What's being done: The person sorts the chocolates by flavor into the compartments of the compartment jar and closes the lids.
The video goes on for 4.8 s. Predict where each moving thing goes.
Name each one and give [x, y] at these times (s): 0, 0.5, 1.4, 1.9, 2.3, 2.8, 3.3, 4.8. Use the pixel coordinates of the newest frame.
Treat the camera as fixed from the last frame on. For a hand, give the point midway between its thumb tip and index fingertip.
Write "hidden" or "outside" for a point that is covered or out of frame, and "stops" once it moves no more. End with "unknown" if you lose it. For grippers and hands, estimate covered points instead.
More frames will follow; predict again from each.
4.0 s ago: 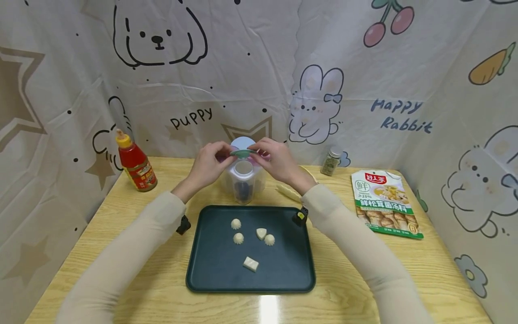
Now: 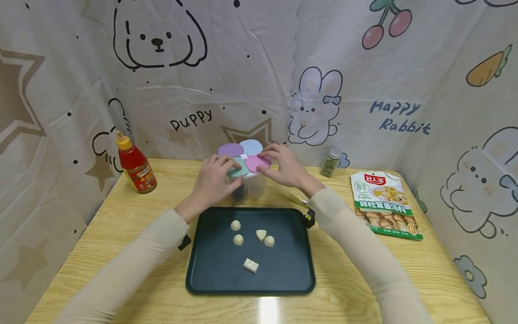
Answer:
left hand: [241, 173] [236, 169] [238, 171] [237, 170] [237, 167] [239, 160] [240, 153] [241, 153]
right hand: [258, 163] [260, 170] [252, 174] [250, 173] [254, 168] [259, 160] [264, 155] [320, 196]

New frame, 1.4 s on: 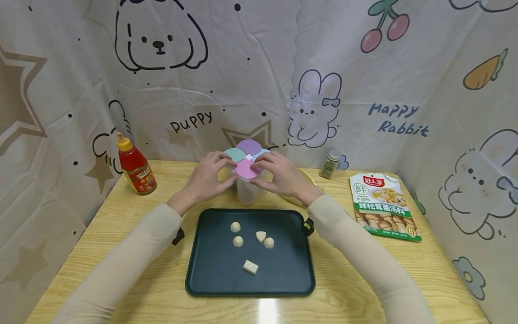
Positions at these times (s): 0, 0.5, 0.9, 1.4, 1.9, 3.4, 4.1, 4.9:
left hand: [238, 172] [237, 171] [237, 168] [239, 161] [240, 155] stops
right hand: [252, 175] [250, 174] [254, 169] [258, 162] [264, 156] [319, 198] [315, 202] [323, 195]

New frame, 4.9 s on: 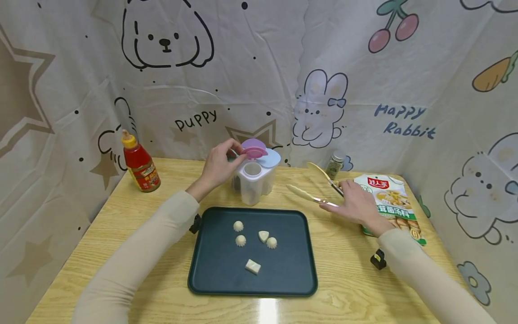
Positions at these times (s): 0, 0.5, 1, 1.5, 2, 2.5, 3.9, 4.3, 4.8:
cream-tipped metal tongs: [327, 193] [332, 202] [328, 222] [315, 243] [304, 247] [304, 248] [306, 198] [293, 179] [288, 175]
round white chocolate: [271, 243] [271, 243] [271, 243] [271, 243] [271, 243] [271, 243] [264, 183] [256, 167] [253, 165]
right hand: [327, 195] [338, 208] [338, 225] [325, 247] [316, 250] [314, 250] [311, 197] [302, 182] [297, 179]

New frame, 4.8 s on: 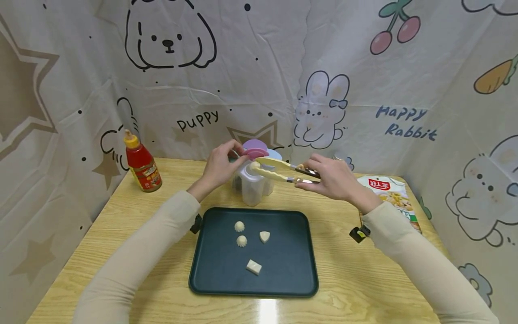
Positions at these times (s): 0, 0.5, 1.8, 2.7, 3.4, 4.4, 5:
cream-tipped metal tongs: [293, 174] [300, 181] [307, 232] [300, 241] [300, 242] [303, 202] [295, 178]
heart-shaped white chocolate: [265, 237] [265, 237] [265, 237] [265, 237] [265, 237] [266, 192] [259, 167]
right hand: [298, 179] [309, 186] [312, 235] [305, 242] [305, 243] [308, 207] [301, 183]

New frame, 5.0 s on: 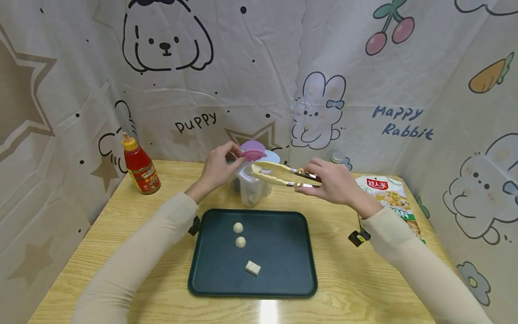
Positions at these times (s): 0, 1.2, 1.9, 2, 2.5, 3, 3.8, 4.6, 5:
cream-tipped metal tongs: [293, 178] [302, 192] [302, 239] [301, 245] [292, 266] [291, 268] [298, 229] [297, 184] [291, 174]
rectangular white chocolate: [253, 268] [253, 268] [253, 268] [253, 268] [253, 268] [253, 268] [261, 226] [261, 174] [257, 167]
right hand: [299, 184] [311, 198] [310, 242] [309, 248] [297, 266] [295, 268] [306, 234] [306, 189] [298, 180]

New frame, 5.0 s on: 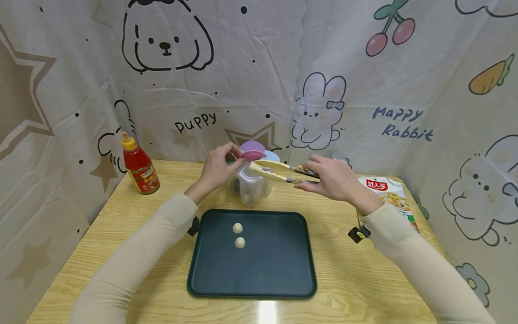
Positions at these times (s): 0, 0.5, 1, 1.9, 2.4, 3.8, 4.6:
cream-tipped metal tongs: [291, 175] [289, 172] [296, 187] [286, 230] [276, 241] [297, 197] [290, 176]
round white chocolate: [240, 243] [240, 243] [240, 243] [240, 243] [240, 243] [259, 191] [254, 169]
right hand: [298, 180] [295, 178] [305, 192] [292, 233] [281, 241] [305, 203] [297, 181]

